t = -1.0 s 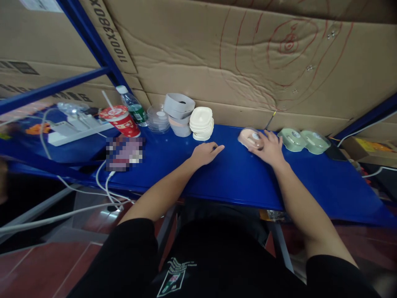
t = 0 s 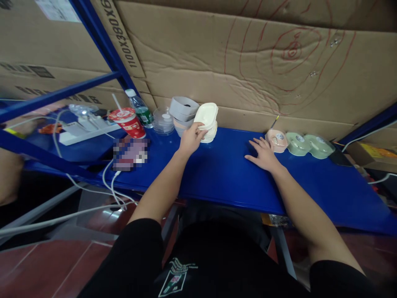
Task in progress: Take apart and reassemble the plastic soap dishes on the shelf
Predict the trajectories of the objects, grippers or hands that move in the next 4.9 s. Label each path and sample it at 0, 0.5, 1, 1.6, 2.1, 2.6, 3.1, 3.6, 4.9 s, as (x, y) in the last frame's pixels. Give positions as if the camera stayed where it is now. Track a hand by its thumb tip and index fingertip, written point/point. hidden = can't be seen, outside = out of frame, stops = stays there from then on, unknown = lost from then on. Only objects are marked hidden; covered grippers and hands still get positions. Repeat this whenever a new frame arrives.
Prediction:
cream soap dish base: (206, 116) (228, 156) (227, 157) (227, 157) (229, 163) hidden hidden hidden hidden
grey slotted soap tray: (184, 107) (184, 107) (186, 107) (222, 135) (229, 154) (235, 148) (228, 153) stops
left hand: (205, 132)/(204, 127) (223, 161)/(218, 158) (193, 110)/(177, 96) (216, 144)/(208, 128) (222, 169)/(221, 152) (223, 160)/(223, 147) (166, 127)/(160, 118) (169, 128)/(162, 122) unknown
right hand: (245, 155)/(248, 141) (244, 159)/(238, 150) (242, 161)/(236, 153) (242, 160)/(240, 145) (240, 162)/(238, 145) (243, 158)/(241, 149) (240, 163)/(236, 153) (240, 164)/(236, 153) (237, 165)/(238, 141)

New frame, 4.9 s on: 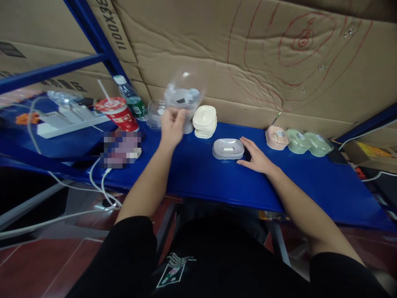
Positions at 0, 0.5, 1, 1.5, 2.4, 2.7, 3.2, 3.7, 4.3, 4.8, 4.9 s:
grey slotted soap tray: (228, 149) (228, 149) (230, 150) (247, 144) (259, 135) stops
clear soap dish lid: hidden (231, 142) (230, 146) (247, 141) (260, 132) stops
cream soap dish base: (205, 117) (205, 117) (205, 117) (205, 117) (205, 114) (230, 145) (225, 171) (231, 164) (232, 161) stops
right hand: (237, 162)/(239, 138) (240, 154)/(245, 132) (240, 155)/(241, 142) (240, 154)/(236, 147) (244, 151)/(243, 145) (248, 147)/(249, 137) (233, 174)/(230, 156) (237, 163)/(236, 150) stops

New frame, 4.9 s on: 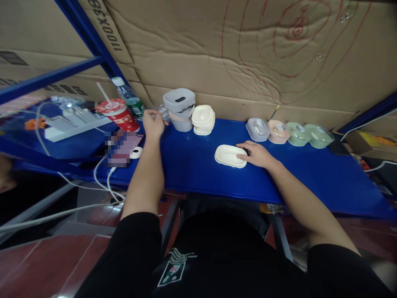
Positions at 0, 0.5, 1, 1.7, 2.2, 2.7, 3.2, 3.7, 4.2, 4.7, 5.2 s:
clear soap dish lid: (158, 113) (144, 88) (230, 131) (231, 149) (235, 135) (235, 131) (235, 131) (235, 131) (235, 131) (235, 131) (241, 138)
grey slotted soap tray: (179, 99) (179, 99) (179, 99) (179, 99) (179, 99) (180, 96) (180, 93) (234, 141) (230, 155) stops
left hand: (162, 114)/(158, 113) (151, 98)/(147, 105) (216, 139)/(210, 134) (223, 141)/(222, 146) (226, 139)/(223, 129) unknown
right hand: (237, 156)/(235, 146) (236, 154)/(235, 145) (242, 145)/(248, 124) (240, 148)/(250, 163) (247, 135)/(248, 152) (241, 145)/(247, 152) (241, 144)/(246, 149) (248, 147)/(246, 149) (239, 155)/(254, 159) (240, 152)/(251, 158) (241, 145)/(244, 137)

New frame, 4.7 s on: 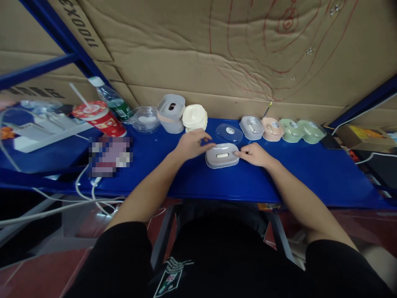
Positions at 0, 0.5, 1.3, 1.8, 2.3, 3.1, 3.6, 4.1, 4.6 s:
clear soap dish lid: (229, 132) (234, 138) (239, 141) (221, 148) (222, 149) (318, 152) (325, 153) stops
grey slotted soap tray: (222, 155) (222, 157) (217, 154) (221, 153) (222, 153) (317, 156) (323, 157) stops
cream soap dish base: (195, 116) (195, 116) (195, 116) (195, 116) (195, 116) (195, 116) (195, 116) (222, 152) (222, 153)
left hand: (213, 147)/(209, 141) (211, 143)/(209, 134) (211, 162)/(212, 136) (216, 164)/(216, 130) (216, 164)/(218, 138) (209, 139)/(207, 127) (194, 126)/(196, 120) (218, 157)/(213, 152) (177, 121)/(174, 113)
right hand: (235, 152)/(246, 158) (235, 145)/(238, 136) (239, 151)/(242, 135) (228, 164)/(222, 146) (229, 164)/(221, 148) (315, 160)/(324, 150) (251, 147)/(250, 129) (232, 161)/(228, 142) (231, 162)/(227, 149)

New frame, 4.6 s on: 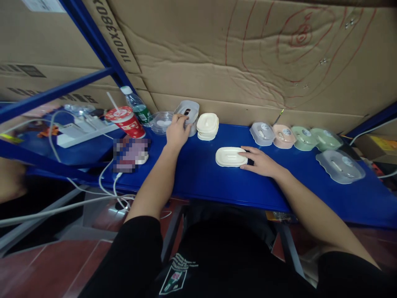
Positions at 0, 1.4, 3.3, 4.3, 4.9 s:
grey slotted soap tray: (187, 112) (231, 154) (231, 158) (232, 157) (233, 154)
clear soap dish lid: (161, 122) (161, 122) hidden (232, 150) (233, 150)
left hand: (190, 125)/(188, 118) (223, 146)/(220, 150) unknown
right hand: (240, 167)/(236, 154) (243, 150)/(243, 149) (241, 150)/(249, 130) (243, 164)/(239, 145) (243, 164)/(239, 143)

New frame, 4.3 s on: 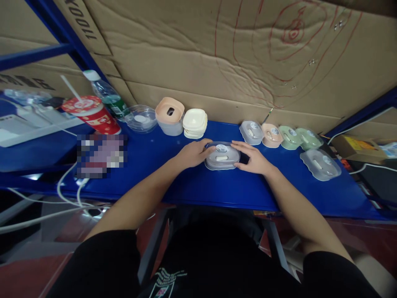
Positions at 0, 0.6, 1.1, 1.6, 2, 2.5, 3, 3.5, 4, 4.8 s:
grey slotted soap tray: (222, 158) (223, 156) (237, 140) (235, 141) (246, 154) (300, 166) stops
clear soap dish lid: (222, 152) (224, 152) (237, 136) (235, 138) (246, 151) (301, 162) stops
cream soap dish base: (195, 119) (195, 119) (195, 119) (195, 119) (196, 121) (198, 124) (221, 154) (220, 160) stops
pink slotted soap tray: (169, 111) (169, 111) (169, 111) (169, 111) (169, 111) (169, 111) (169, 111) (171, 111) (173, 111) (220, 145)
left hand: (216, 148)/(213, 145) (214, 149)/(212, 146) (214, 152)/(215, 143) (203, 139)/(203, 128) (200, 137)/(198, 126) (196, 136)/(195, 129) (213, 162)/(209, 157) (180, 126)/(178, 118) (175, 126)/(170, 120) (210, 138)/(208, 139)
right hand: (234, 165)/(229, 145) (233, 165)/(229, 143) (237, 149)/(243, 135) (236, 150)/(236, 141) (237, 154)/(236, 147) (247, 146)/(251, 148) (263, 134)/(262, 143) (276, 129)/(274, 138) (260, 138)/(260, 143) (233, 140)/(235, 147)

